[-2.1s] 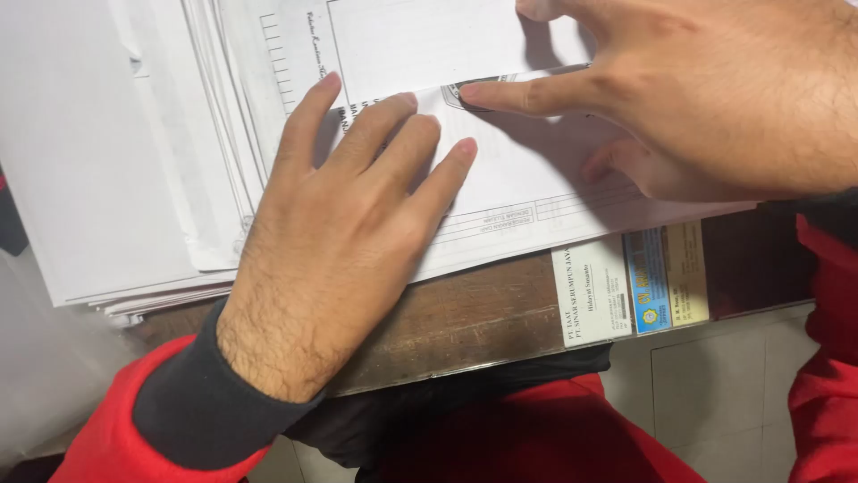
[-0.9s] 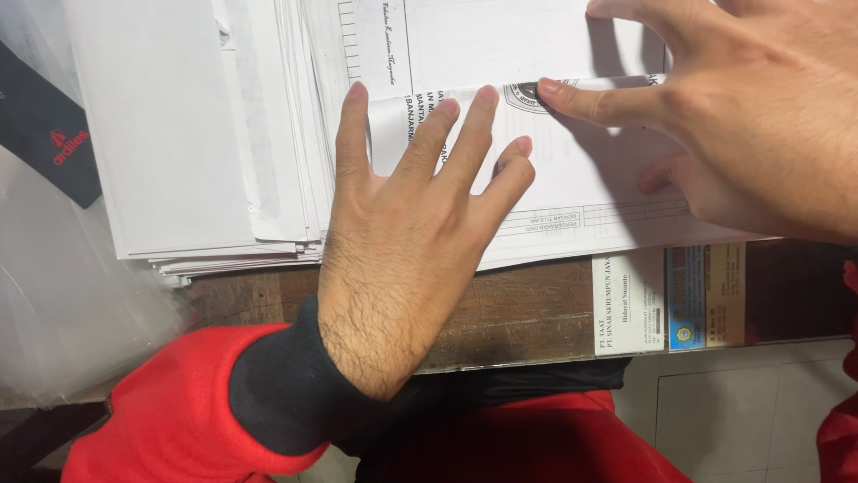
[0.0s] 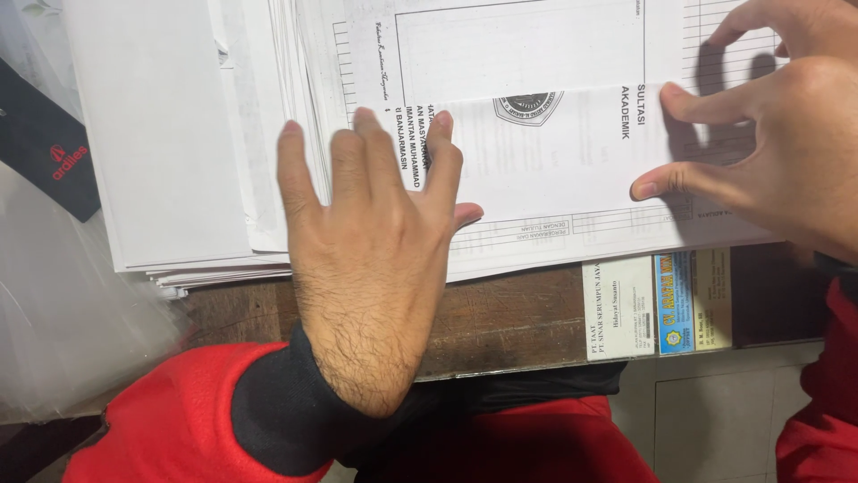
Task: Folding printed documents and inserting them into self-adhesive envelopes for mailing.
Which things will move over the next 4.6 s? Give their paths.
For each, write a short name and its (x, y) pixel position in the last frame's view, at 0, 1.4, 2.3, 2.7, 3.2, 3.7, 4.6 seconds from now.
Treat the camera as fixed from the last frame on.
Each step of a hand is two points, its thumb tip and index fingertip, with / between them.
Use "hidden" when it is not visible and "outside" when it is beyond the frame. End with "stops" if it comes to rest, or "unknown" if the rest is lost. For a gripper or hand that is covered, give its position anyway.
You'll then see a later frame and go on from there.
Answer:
printed white document sheet: (523, 101) (521, 108) (531, 97) (541, 94) (612, 81) (609, 138) (613, 221)
left hand: (473, 217)/(437, 115) (469, 212)/(399, 105) (421, 263)/(424, 124) (434, 209)/(414, 176) outside/(331, 91) (460, 157)/(467, 95) (494, 186)/(529, 91)
right hand: (638, 193)/(674, 99) (653, 184)/(716, 72) (663, 170)/(730, 73) (678, 150)/(721, 92) (786, 61)/outside (778, 46)/(701, 23) (769, 183)/(755, 178)

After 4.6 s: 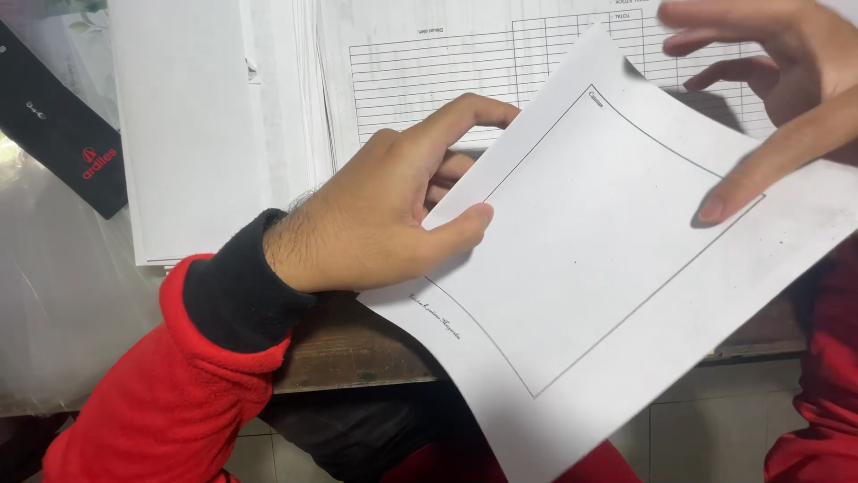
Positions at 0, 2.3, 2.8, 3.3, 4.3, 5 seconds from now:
printed white document sheet: (590, 248) (624, 133) (593, 140) (592, 135) (542, 175) (538, 174)
left hand: (483, 214)/(515, 133) (496, 163)/(518, 111) (490, 161)/(496, 111) (456, 140)/(473, 96) (418, 151)/(450, 152) (473, 235)/(465, 168)
right hand: (726, 218)/(713, 214) (756, 30)/(742, 64) unknown

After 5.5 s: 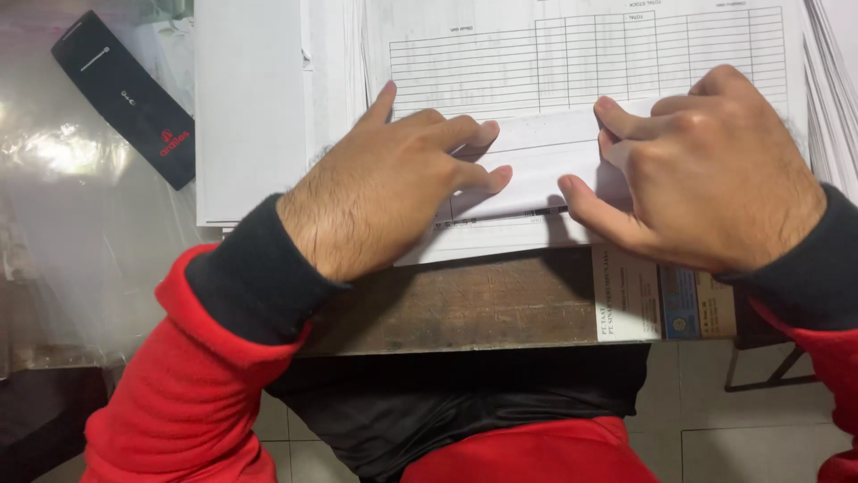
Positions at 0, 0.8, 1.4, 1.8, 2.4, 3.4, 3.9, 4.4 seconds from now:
printed white document sheet: (543, 164) (522, 170) (517, 166) (545, 163) (557, 170) (524, 172) (562, 160) (554, 170)
left hand: (438, 199)/(503, 178) (448, 216)/(474, 215) (445, 216)/(512, 181) (445, 220)/(516, 178) (444, 213)/(514, 176) (433, 224)/(516, 172) (449, 205)/(510, 165) (440, 235)/(472, 228)
right hand: (567, 184)/(626, 145) (479, 195)/(628, 189) (487, 212)/(570, 144) (555, 205)/(589, 116) (661, 196)/(615, 139) (509, 219)/(565, 188) (681, 199)/(737, 174) (671, 207)/(719, 174)

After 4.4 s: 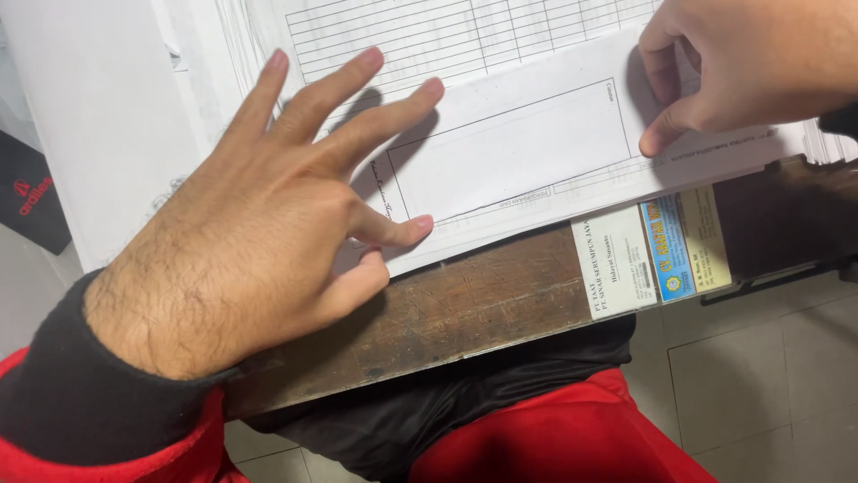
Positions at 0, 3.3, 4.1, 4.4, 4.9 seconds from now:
printed white document sheet: (507, 145) outside stops
white self-adhesive envelope: hidden hidden (462, 29) (510, 129) (470, 142)
left hand: (385, 259)/(422, 239) (480, 88)/(516, 27) (418, 110)/(351, 159) (445, 176)/(409, 6) (465, 213)/(435, 147)

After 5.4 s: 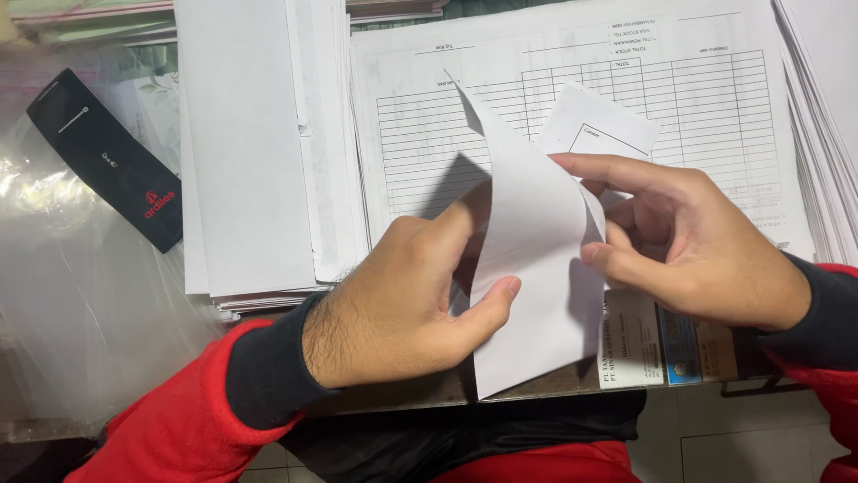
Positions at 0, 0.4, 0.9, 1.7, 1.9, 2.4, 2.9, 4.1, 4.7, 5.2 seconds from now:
printed white document sheet: (597, 134) (597, 134) (597, 134) (597, 186) (596, 180) (649, 121) (782, 213) (629, 250) (586, 238) (543, 223)
white self-adhesive envelope: (536, 248) (536, 194) (508, 257) (495, 285) (497, 284) (504, 275) (488, 284) (483, 293) (478, 285) (479, 277)
left hand: (510, 286)/(514, 226) (491, 239)/(390, 68) (556, 303)/(555, 279) (566, 342)/(537, 288) (563, 339)/(534, 286) (566, 319)/(533, 294) (544, 305)/(551, 315) (555, 341)/(547, 316) (559, 333)/(543, 314) (572, 331)/(556, 315)
right hand: (582, 249)/(544, 166) (631, 186)/(704, 182) (589, 247)/(579, 245) (619, 189)/(668, 140) (633, 186)/(667, 139) (694, 111)/(708, 50) (801, 96)/(742, 8) (633, 235)/(576, 132) (575, 206)/(576, 150) (563, 238)/(548, 195)

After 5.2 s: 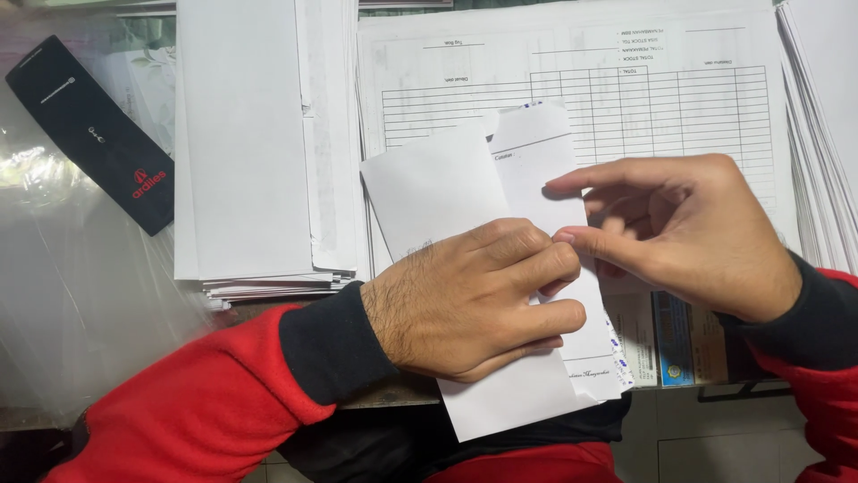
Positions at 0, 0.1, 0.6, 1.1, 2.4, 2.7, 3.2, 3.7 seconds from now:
printed white document sheet: (552, 221) (543, 214) (577, 395) (575, 397) hidden hidden hidden hidden
white self-adhesive envelope: (476, 275) (485, 281) (506, 286) (509, 283) (587, 202) (574, 165) (507, 146) (335, 94)
left hand: (568, 334)/(553, 317) (566, 339)/(556, 320) (579, 356)/(575, 342) (559, 335)/(577, 339) (594, 379)/(640, 294) (617, 286)/(657, 298) (542, 272)/(567, 238) (407, 178)/(422, 175)
right hand: (561, 240)/(548, 196) (558, 246)/(536, 209) (550, 270)/(565, 228) (561, 276)/(584, 231) (664, 133)/(683, 96) (711, 97)/(696, 71) (572, 194)/(575, 169) (585, 167)/(581, 157)

